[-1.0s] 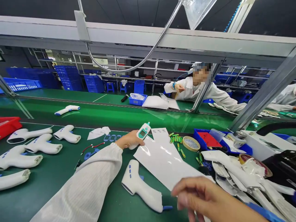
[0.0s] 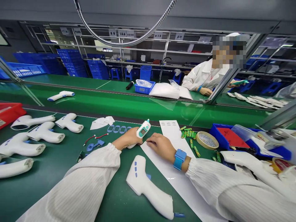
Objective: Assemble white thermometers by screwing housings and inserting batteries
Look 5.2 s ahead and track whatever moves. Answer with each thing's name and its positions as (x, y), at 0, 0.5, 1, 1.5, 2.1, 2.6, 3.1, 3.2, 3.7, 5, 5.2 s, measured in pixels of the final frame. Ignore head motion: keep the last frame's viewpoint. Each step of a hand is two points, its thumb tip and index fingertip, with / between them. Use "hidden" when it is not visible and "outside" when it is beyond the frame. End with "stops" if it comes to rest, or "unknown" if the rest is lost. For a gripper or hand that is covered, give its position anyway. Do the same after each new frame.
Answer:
white and teal thermometer: (141, 133) (141, 134) (141, 133) (141, 134) (141, 134) (140, 140) (142, 143) stops
small clear screen film: hidden hidden hidden hidden hidden (151, 141) (146, 138) stops
left hand: (145, 136)/(144, 136) (143, 137)/(142, 137) (144, 137)/(142, 137) (144, 137)/(143, 137) (144, 137)/(143, 137) (149, 145)/(145, 139) (152, 150)/(149, 140) stops
right hand: (148, 142)/(146, 142) (148, 142)/(145, 145) (147, 141)/(146, 143) (144, 140)/(146, 142) (146, 144)/(145, 146) (151, 134)/(152, 135) (147, 136)/(149, 137) (147, 137)/(148, 138) (147, 136)/(149, 137) (148, 136)/(148, 137) (150, 133)/(150, 132)

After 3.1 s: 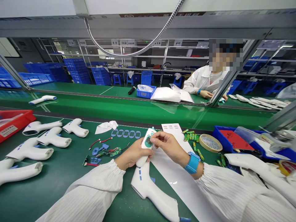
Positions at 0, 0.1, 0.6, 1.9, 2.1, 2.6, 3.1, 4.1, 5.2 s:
white and teal thermometer: (146, 146) (146, 146) (147, 146) (148, 146) (148, 146) (151, 149) (150, 151) (156, 147) (219, 99)
left hand: (156, 153)/(152, 143) (156, 153)/(152, 143) (158, 152)/(153, 142) (158, 152)/(153, 142) (158, 153)/(152, 143) (163, 155)/(155, 146) (150, 132)/(153, 154) (157, 129)/(158, 142) unknown
right hand: (151, 139)/(152, 140) (150, 139)/(152, 141) (151, 139)/(152, 140) (152, 139)/(152, 140) (153, 137)/(153, 135) (149, 133)/(149, 130) (153, 127)/(151, 131) (163, 126)/(156, 120) (221, 100)/(219, 102)

